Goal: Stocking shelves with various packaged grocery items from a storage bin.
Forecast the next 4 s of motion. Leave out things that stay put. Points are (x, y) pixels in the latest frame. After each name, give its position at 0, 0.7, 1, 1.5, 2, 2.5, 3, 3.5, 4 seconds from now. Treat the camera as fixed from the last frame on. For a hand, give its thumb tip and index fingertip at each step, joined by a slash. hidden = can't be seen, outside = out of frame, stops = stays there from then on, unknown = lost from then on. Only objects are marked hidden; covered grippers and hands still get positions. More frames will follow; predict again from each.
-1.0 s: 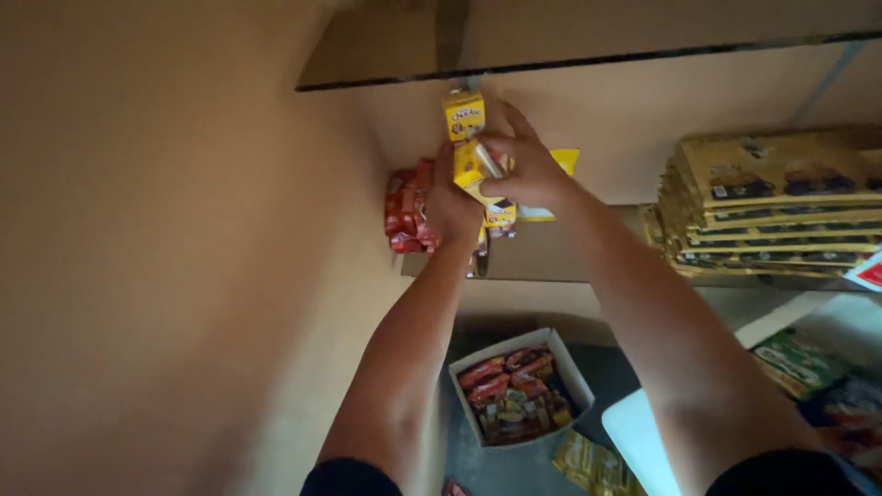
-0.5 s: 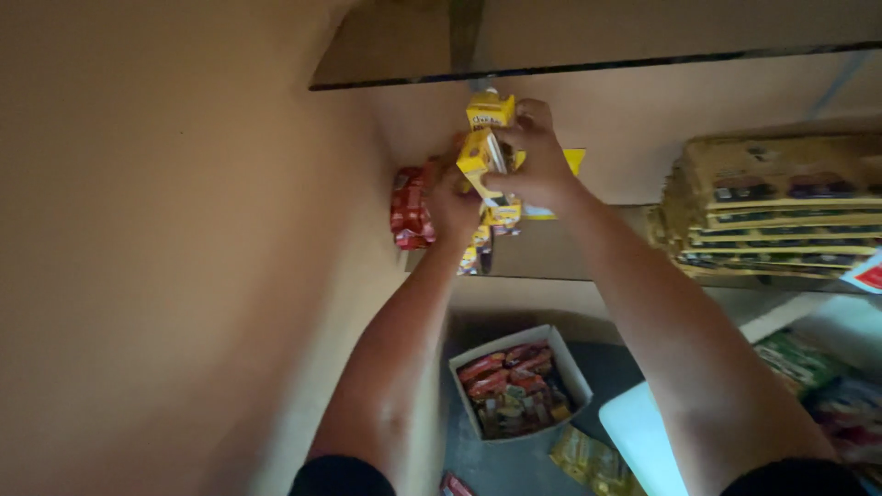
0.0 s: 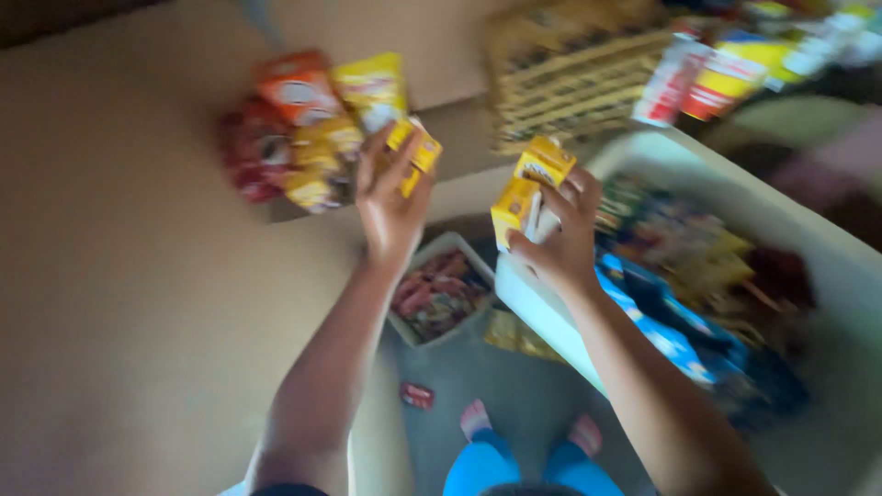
pair of yellow Chuckie drink cartons: (531, 190) (771, 408) (762, 424) (744, 421) hidden hidden hidden hidden hidden
yellow Chuckie drink carton: (412, 153) (762, 373) (762, 408) hidden hidden hidden hidden hidden hidden
left hand: (420, 170)/(413, 132) (763, 386)/(773, 353) (780, 430)/(759, 398) (746, 401)/(753, 385) (509, 272)/(510, 258) (338, 217)/(285, 190) (342, 186)/(297, 181) (317, 189)/(300, 171) (319, 194)/(299, 169)
right hand: (511, 236)/(530, 187) (763, 422)/(779, 402) (737, 437)/(738, 426) (745, 413)/(764, 408) (565, 297)/(566, 282) (377, 203)/(371, 171) (352, 147)/(352, 107) (356, 148)/(339, 133) (331, 153)/(321, 131)

